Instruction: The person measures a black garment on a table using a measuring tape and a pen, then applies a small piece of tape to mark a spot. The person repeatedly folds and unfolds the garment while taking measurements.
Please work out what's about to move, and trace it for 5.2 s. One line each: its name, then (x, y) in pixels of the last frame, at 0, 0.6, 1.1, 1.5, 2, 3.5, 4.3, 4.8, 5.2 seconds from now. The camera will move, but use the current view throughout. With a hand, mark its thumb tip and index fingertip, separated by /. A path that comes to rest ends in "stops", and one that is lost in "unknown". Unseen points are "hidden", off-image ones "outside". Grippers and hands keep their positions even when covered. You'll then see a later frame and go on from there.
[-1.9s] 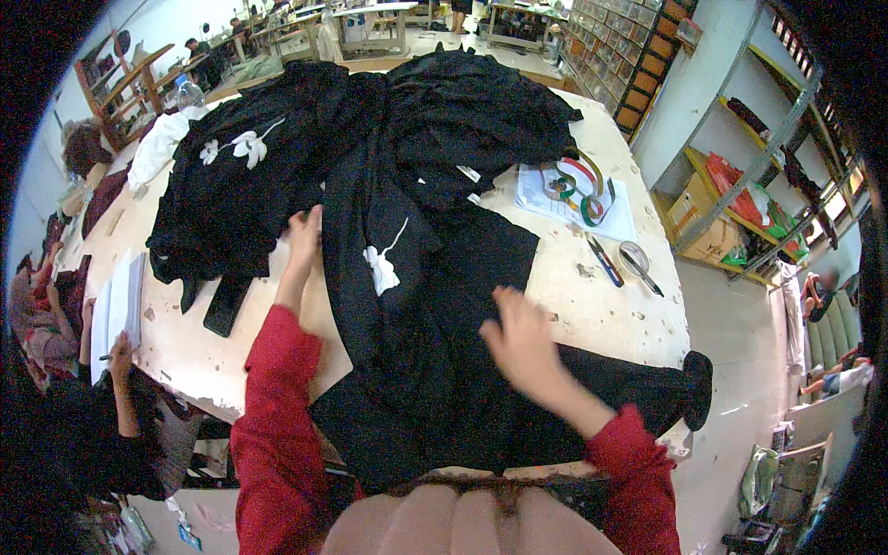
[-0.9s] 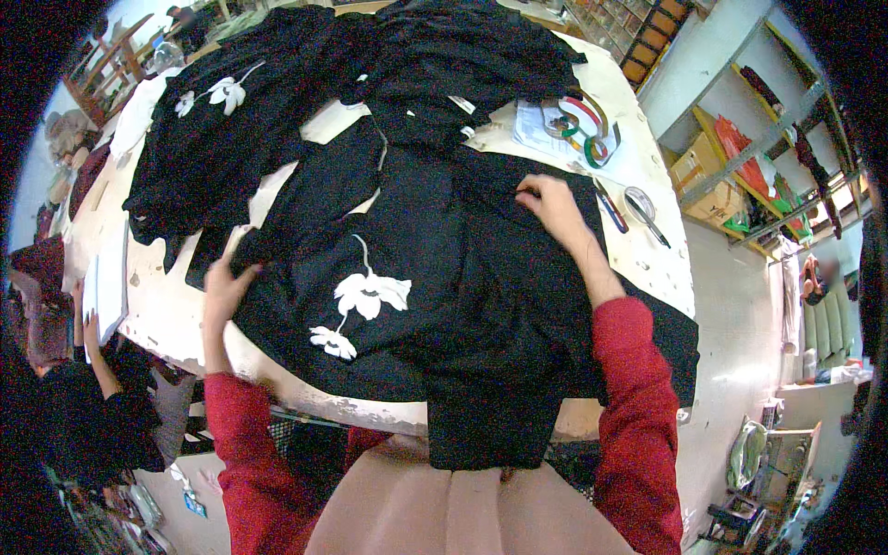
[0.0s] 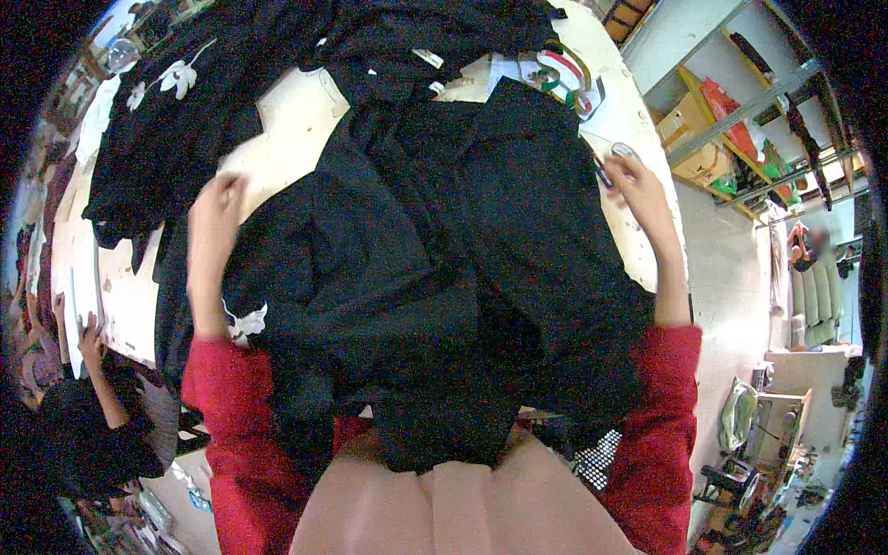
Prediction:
black garment with white flowers: (423, 250) (430, 220) (439, 248) (442, 251) (446, 249) (439, 285) (422, 242) (424, 244) (410, 254)
left hand: (237, 180)/(235, 178) (306, 48)/(268, 31) (306, 289)/(289, 239) (427, 429)/(438, 357) (451, 286)/(472, 309) (377, 126)/(377, 108) (351, 109)/(333, 99) (412, 93)/(408, 91) (433, 383)/(417, 360)
right hand: (608, 162)/(604, 162) (524, 63)/(545, 39) (567, 288)/(592, 246) (452, 408)/(450, 349) (488, 427)/(459, 413) (473, 435)/(463, 403) (474, 124)/(475, 107) (489, 70)/(470, 61) (439, 153)/(417, 144)

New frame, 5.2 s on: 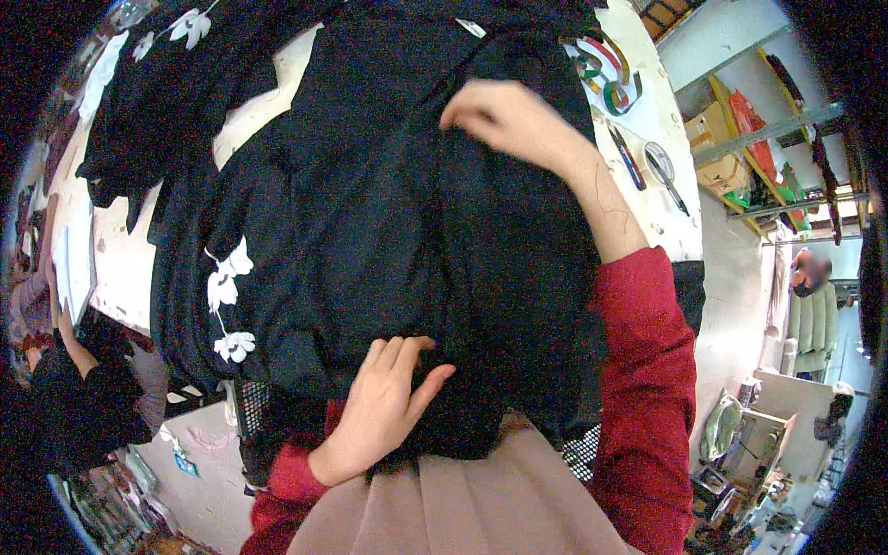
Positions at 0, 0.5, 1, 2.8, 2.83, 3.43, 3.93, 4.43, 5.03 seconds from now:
black garment with white flowers: (430, 229) (424, 246) (419, 256) (441, 271) (441, 272) (445, 262) (462, 246) (447, 245) (451, 236)
left hand: (441, 371)/(427, 344) (452, 385)/(432, 357) (467, 371)/(456, 311) (398, 457)/(439, 416) (400, 457)/(440, 416) (426, 451)/(440, 408) (486, 120)/(461, 112) (434, 119)/(449, 96) (480, 81)/(442, 72)
right hand: (470, 122)/(447, 111) (465, 127)/(459, 117) (409, 166)/(421, 123) (473, 432)/(448, 400) (474, 433)/(449, 401) (467, 439)/(451, 412) (464, 434)/(452, 410) (469, 436)/(453, 413) (470, 438)/(460, 417)

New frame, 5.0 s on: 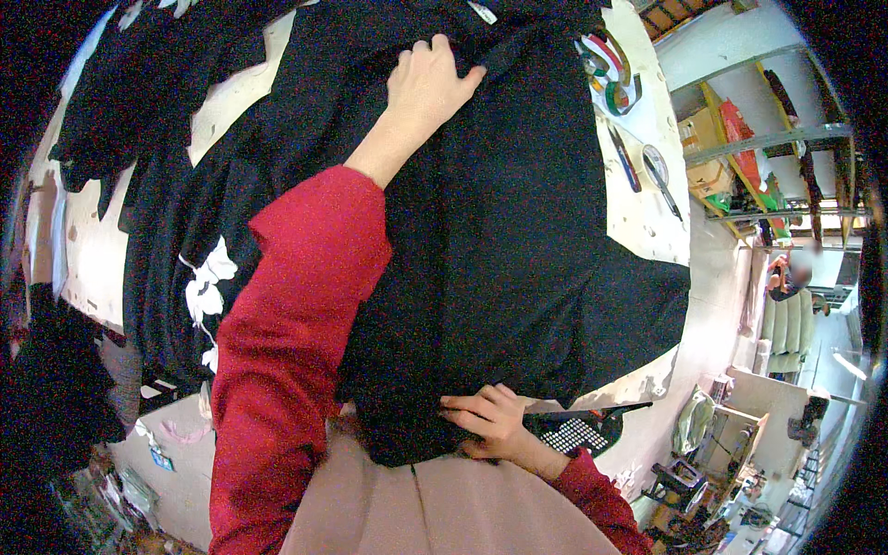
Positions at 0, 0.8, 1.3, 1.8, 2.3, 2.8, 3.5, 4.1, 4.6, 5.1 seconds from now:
black garment with white flowers: (444, 229) (448, 239) (452, 241) (481, 265) (487, 245) (489, 245) (518, 228) (502, 228) (441, 249) (425, 259)
left hand: (483, 69)/(442, 57) (489, 83)/(478, 86) (478, 80)/(470, 66) (470, 135)/(474, 92) (473, 356)/(508, 290) (453, 451)/(476, 445) (585, 158)/(591, 153) (591, 160)/(598, 150) (464, 361)/(438, 355) (436, 385)/(431, 369)
right hand: (457, 437)/(448, 416) (453, 445)/(444, 417) (414, 360)/(437, 296) (585, 386)/(589, 379) (557, 405)/(557, 397) (560, 405)/(562, 396) (616, 264)/(617, 263) (535, 328)/(567, 278) (468, 163)/(485, 162) (461, 141)/(474, 144)

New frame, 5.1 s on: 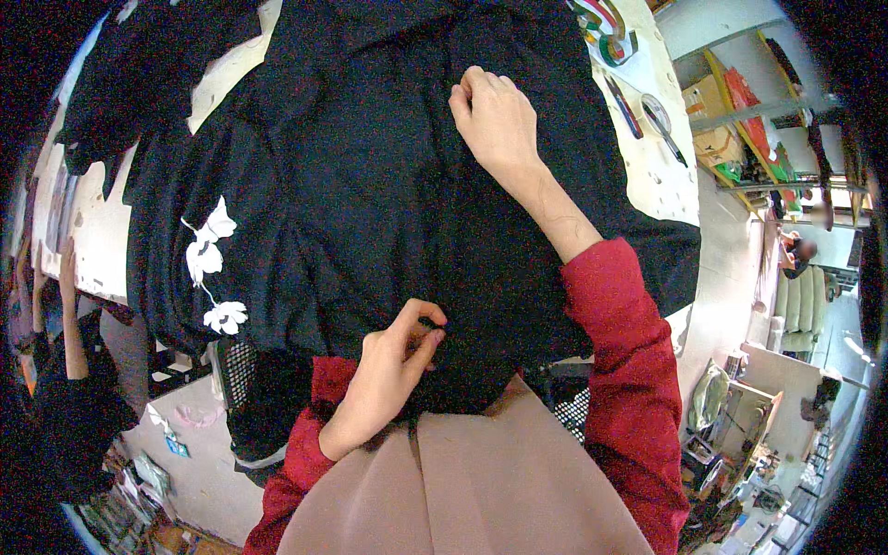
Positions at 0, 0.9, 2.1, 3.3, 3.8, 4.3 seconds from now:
black garment with white flowers: (423, 201) (369, 188) (358, 198) (413, 148) (384, 167) (383, 187)
left hand: (439, 332)/(433, 315) (408, 337)/(406, 307) (261, 241)/(257, 193) (195, 298)/(182, 288) (169, 249)/(159, 248) (295, 338)/(283, 318)
right hand: (455, 90)/(469, 93) (414, 103)/(436, 88) (302, 2)/outside (331, 48)/(346, 47) (261, 64)/(250, 41) (349, 351)/(352, 335)

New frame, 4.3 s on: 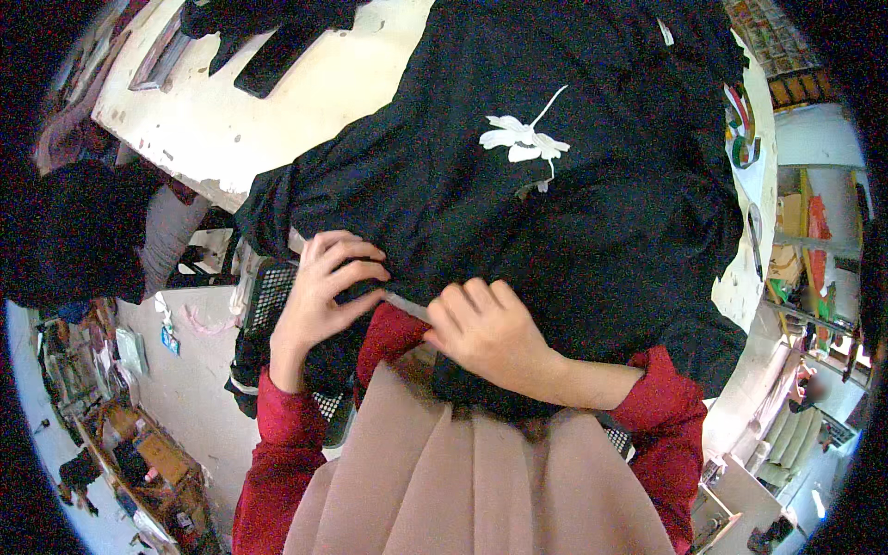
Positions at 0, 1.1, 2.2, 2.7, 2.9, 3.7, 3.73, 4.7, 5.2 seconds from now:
black garment with white flowers: (534, 194) (578, 196) (606, 205) (588, 217) (595, 208) (549, 221) (541, 223) (559, 201) (568, 213)
left hand: (382, 297)/(380, 274) (236, 58)/(253, 30) (480, 26)/(475, 18) (489, 21)/(484, 15) (488, 26)/(481, 17) (422, 36)/(413, 23) (416, 35)/(409, 21) (452, 16)/(453, 12) (549, 312)/(526, 299)
right hand: (438, 332)/(451, 319) (729, 227)/(736, 205) (747, 365)/(747, 337) (782, 286)/(791, 276) (778, 107)/(771, 98) (572, 249)/(566, 240) (568, 255)/(562, 246) (516, 266)/(539, 267) (594, 200)/(581, 193)

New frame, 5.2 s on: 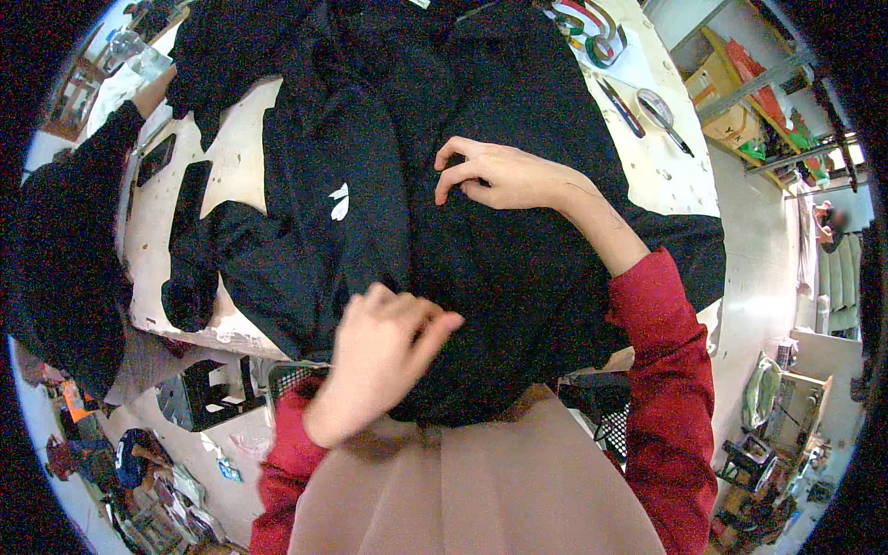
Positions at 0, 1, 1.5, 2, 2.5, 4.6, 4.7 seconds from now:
black garment with white flowers: (430, 222) (436, 241) (431, 247) (430, 242) (434, 205) (516, 216) (535, 216)
multicolored measuring tape: (588, 29) (588, 29) (588, 29) (588, 29) (588, 29) (580, 170) (573, 167)
left hand: (446, 314)/(427, 313) (452, 333)/(441, 311) (440, 340)/(429, 313) (451, 360)/(447, 334) (487, 339)/(458, 267) (537, 125)/(548, 123) (583, 146)/(603, 146)
right hand: (460, 194)/(445, 196) (443, 202)/(438, 199) (442, 199)/(436, 197) (436, 191)/(428, 191) (425, 146)/(427, 104) (625, 217)/(627, 219) (622, 209)/(621, 216)

